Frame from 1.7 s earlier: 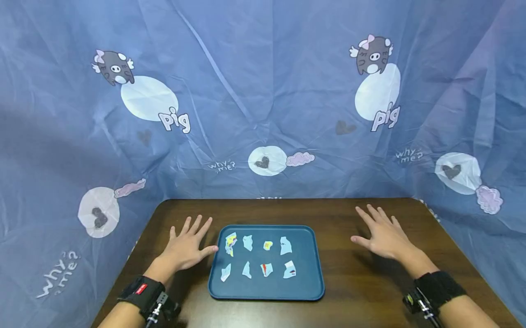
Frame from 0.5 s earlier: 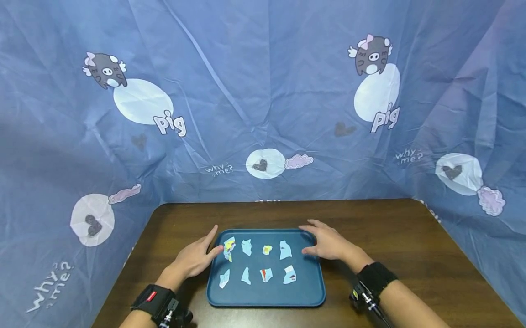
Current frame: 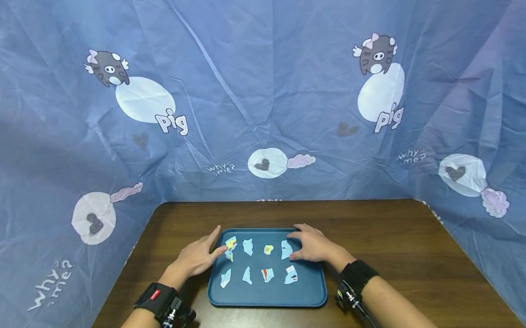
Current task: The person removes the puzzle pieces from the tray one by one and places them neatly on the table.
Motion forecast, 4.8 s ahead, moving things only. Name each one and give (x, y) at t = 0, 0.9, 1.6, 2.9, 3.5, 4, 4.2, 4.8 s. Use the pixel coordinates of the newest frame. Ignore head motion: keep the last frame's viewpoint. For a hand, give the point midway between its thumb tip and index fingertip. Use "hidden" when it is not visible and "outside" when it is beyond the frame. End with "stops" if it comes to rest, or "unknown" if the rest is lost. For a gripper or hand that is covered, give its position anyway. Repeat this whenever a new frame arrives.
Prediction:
light blue puzzle piece with small dark mark: (286, 251) (286, 251) (286, 251) (289, 247) (309, 240) (325, 235) (331, 237) (336, 239)
left hand: (223, 232) (224, 232) (224, 233) (219, 253) (221, 271) (221, 272) (222, 272) (221, 276)
right hand: (285, 243) (282, 245) (282, 246) (285, 243) (304, 237) (320, 231) (324, 233) (328, 236)

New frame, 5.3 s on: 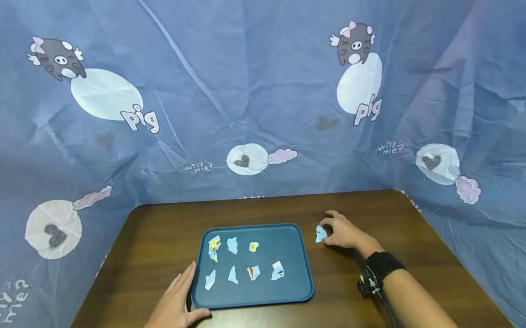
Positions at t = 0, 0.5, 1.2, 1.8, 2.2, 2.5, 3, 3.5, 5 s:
light blue puzzle piece with white and navy patch: (278, 271) (278, 271) (278, 271) (278, 271) (278, 271) (278, 271) (278, 271) (278, 272) (287, 259)
right hand: (315, 231) (316, 229) (315, 229) (313, 229) (305, 223) (285, 235) (272, 266) (274, 268) (283, 255)

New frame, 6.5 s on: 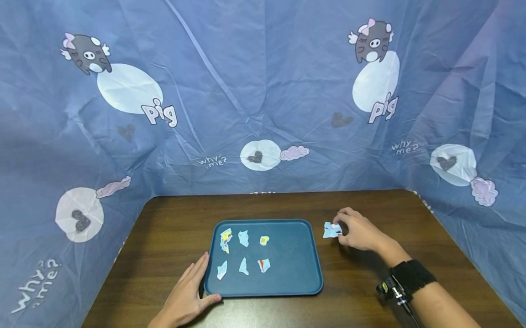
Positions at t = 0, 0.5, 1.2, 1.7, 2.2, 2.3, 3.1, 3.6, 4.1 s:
right hand: (331, 228) (337, 227) (337, 229) (337, 229) (337, 229) (336, 229) (279, 244) (265, 258) (264, 260)

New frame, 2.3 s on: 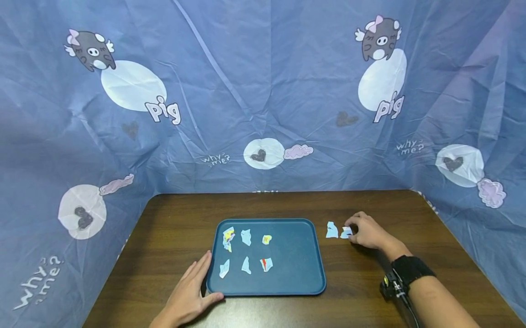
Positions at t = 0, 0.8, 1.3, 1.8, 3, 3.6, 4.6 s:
light blue puzzle piece with red stripe: (266, 264) (266, 264) (266, 264) (266, 264) (283, 250) (305, 235) (360, 227)
right hand: (340, 229) (282, 243) (267, 258) (266, 259) (282, 246) (304, 234) (355, 226)

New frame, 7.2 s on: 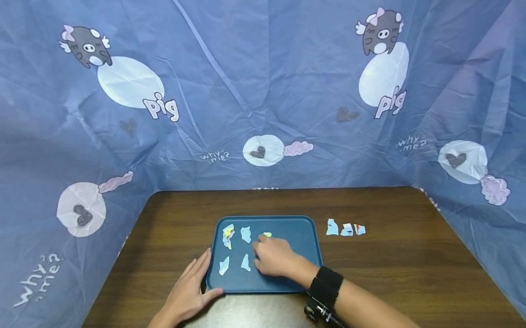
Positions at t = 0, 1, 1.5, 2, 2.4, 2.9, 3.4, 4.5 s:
plain light blue puzzle piece: (246, 234) (246, 234) (246, 234) (255, 230) (274, 224) (282, 224) (301, 224) (373, 228)
right hand: (256, 253) (245, 232) (245, 231) (254, 228) (272, 223) (281, 223) (299, 223) (366, 228)

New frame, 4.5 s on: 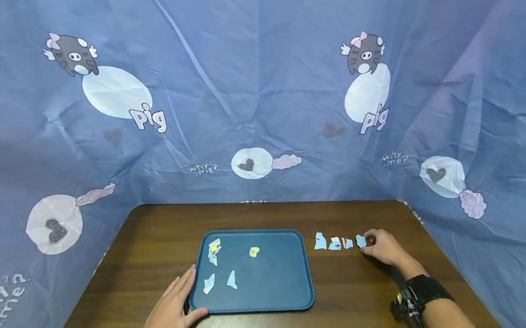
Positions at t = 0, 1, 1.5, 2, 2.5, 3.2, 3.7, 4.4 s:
small yellow and blue puzzle piece: (254, 251) (254, 251) (254, 251) (254, 251) (253, 247) (252, 247) (264, 238) (293, 227)
right hand: (354, 240) (352, 234) (306, 230) (259, 239) (251, 245) (252, 245) (261, 237) (288, 224)

